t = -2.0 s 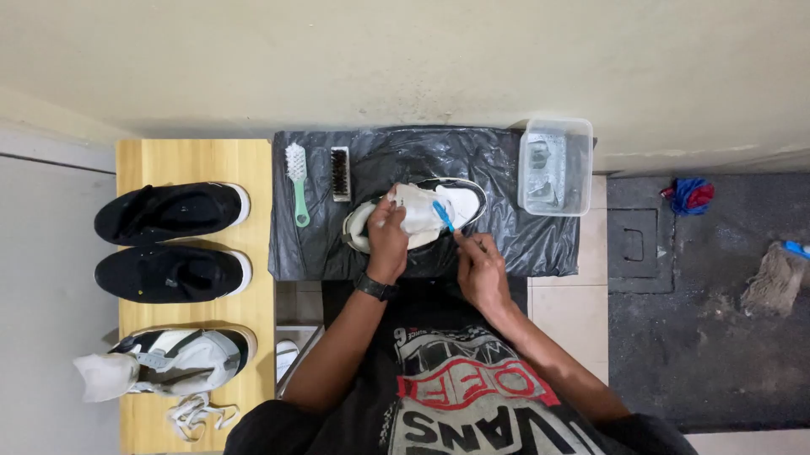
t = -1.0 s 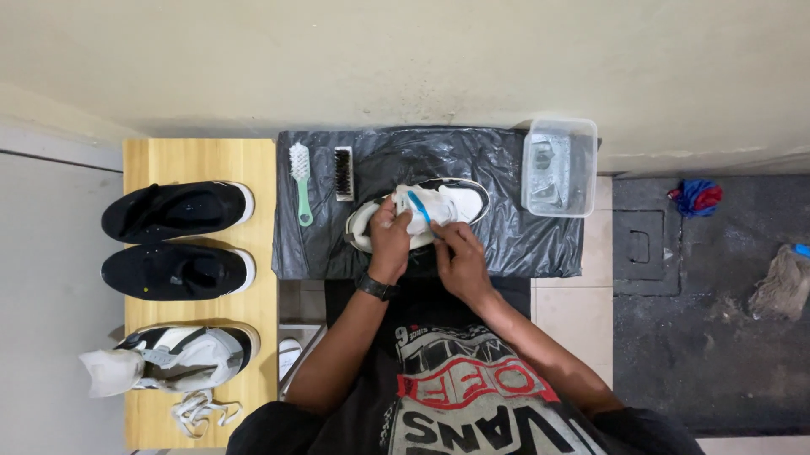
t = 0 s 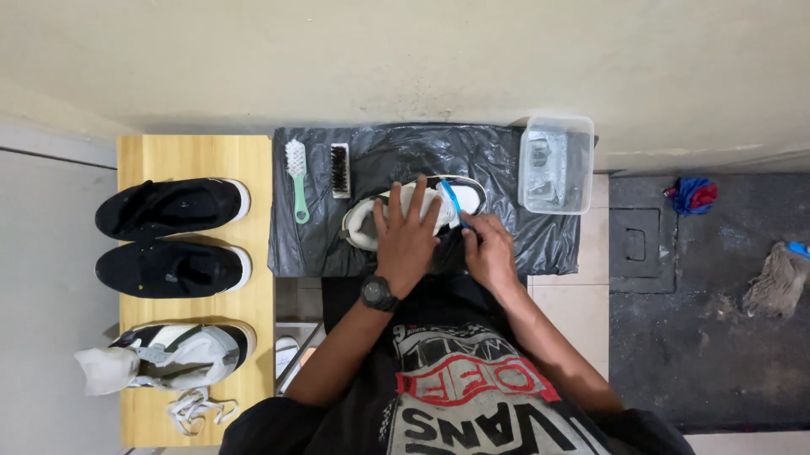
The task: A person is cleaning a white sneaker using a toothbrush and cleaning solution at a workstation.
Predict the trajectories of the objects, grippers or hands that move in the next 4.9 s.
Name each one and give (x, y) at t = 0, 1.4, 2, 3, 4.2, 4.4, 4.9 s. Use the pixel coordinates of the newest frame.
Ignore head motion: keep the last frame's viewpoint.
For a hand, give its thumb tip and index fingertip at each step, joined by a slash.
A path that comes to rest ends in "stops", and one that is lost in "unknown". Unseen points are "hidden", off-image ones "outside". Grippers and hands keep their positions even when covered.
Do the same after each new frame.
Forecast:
blue toothbrush: (457, 207) (446, 201) (470, 228) (454, 216) (447, 204) (456, 215) (474, 231)
left hand: (434, 237)/(437, 198) (438, 228)/(443, 214) stops
right hand: (465, 230)/(461, 215) (457, 217)/(448, 207) (484, 247)/(472, 239) (465, 236)/(457, 226) (456, 225)/(448, 212) (466, 235)/(456, 223) (487, 258)/(477, 241)

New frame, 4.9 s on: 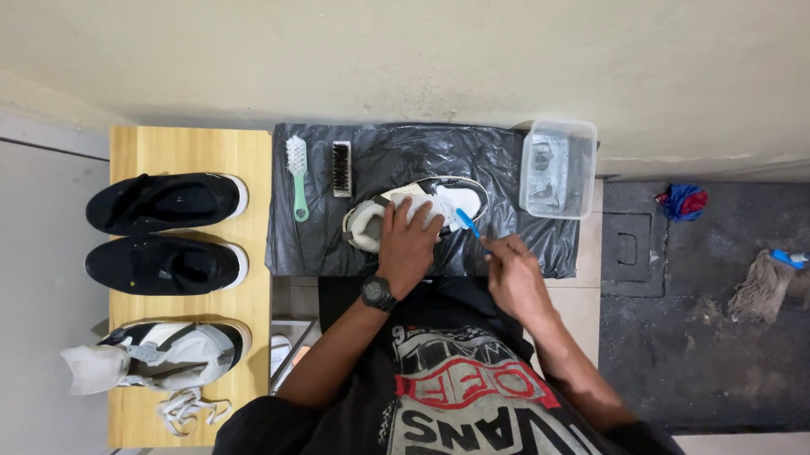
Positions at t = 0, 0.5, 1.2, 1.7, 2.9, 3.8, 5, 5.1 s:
blue toothbrush: (476, 233) (456, 214) (466, 239) (459, 222) (466, 229) (466, 228) (455, 203) (459, 211)
right hand: (489, 260)/(478, 243) (470, 235)/(459, 225) (478, 263)/(469, 249) (474, 246)/(463, 233) (480, 247)/(471, 238) (478, 249)/(466, 235) (470, 223)/(456, 214) (471, 229)/(460, 221)

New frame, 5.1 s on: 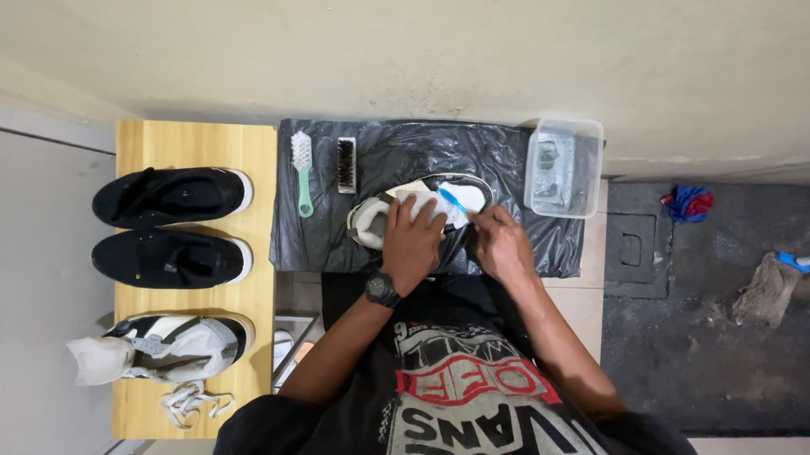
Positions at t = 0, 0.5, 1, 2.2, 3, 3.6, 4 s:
blue toothbrush: (464, 210) (478, 236) (469, 210) (473, 227) (465, 213) (478, 230) (461, 198)
right hand: (477, 227)/(465, 219) (497, 252)/(486, 247) (486, 228)/(471, 222) (491, 247)/(480, 239) (477, 233)/(466, 224) (496, 251)/(484, 241) (472, 214)/(463, 207)

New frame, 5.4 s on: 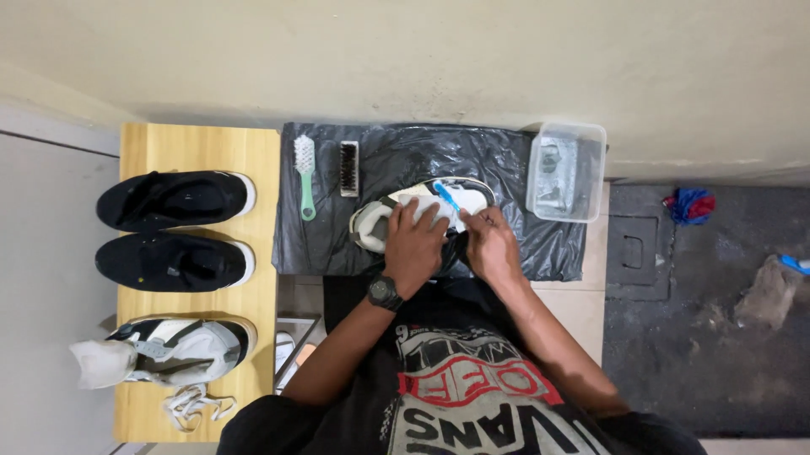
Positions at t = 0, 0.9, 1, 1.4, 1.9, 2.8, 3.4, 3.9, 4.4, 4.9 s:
blue toothbrush: (454, 206) (470, 226) (468, 222) (457, 200) (466, 217) (462, 207) (473, 230) (474, 238) (459, 208) (469, 225)
right hand: (467, 222)/(459, 215) (487, 247)/(473, 236) (486, 243)/(472, 232) (469, 215)/(459, 211) (480, 237)/(467, 228) (478, 225)/(466, 214) (488, 252)/(475, 239) (494, 259)/(479, 248) (474, 226)/(462, 214) (482, 245)/(473, 236)

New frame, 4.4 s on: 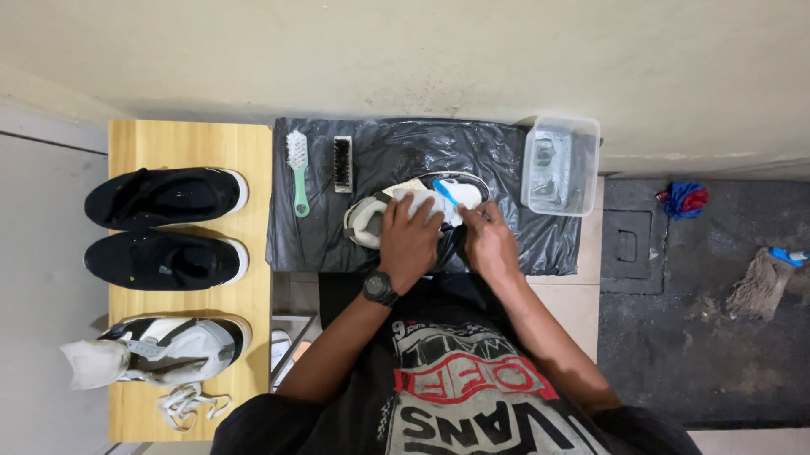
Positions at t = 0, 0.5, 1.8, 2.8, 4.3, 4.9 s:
blue toothbrush: (454, 202) (465, 220) (476, 209) (485, 205) (491, 208) (471, 236)
right hand: (470, 221)/(458, 209) (478, 239)/(469, 231) (498, 230)/(482, 218) (502, 222)/(492, 213) (506, 227)/(496, 217) (488, 256)/(479, 243)

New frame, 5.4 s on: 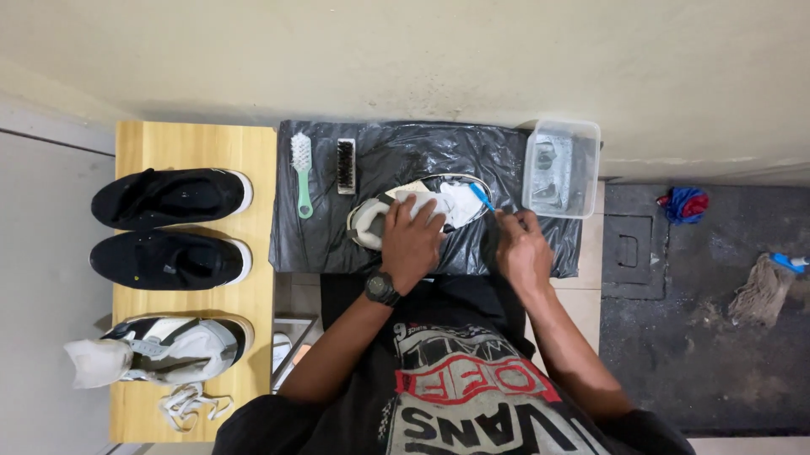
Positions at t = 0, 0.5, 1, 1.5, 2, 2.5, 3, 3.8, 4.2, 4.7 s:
blue toothbrush: (491, 206) (470, 215) (487, 223) (466, 197) (473, 218) (494, 202) (475, 218) (487, 212) (474, 235) (484, 222)
left hand: (446, 230)/(443, 214) (447, 229)/(444, 213) (446, 231)/(443, 215) (447, 230)/(445, 213) (447, 230)/(443, 215) (446, 230)/(443, 216) (446, 229)/(444, 214) (447, 230)/(443, 215) (444, 227)/(442, 217) (459, 201)/(464, 199)
right hand: (503, 229)/(495, 217) (483, 235)/(474, 223) (507, 243)/(497, 232) (479, 214)/(471, 209) (489, 232)/(479, 227) (516, 224)/(507, 212) (492, 237)/(481, 226) (506, 234)/(494, 223) (491, 258)/(480, 253) (501, 245)/(491, 234)

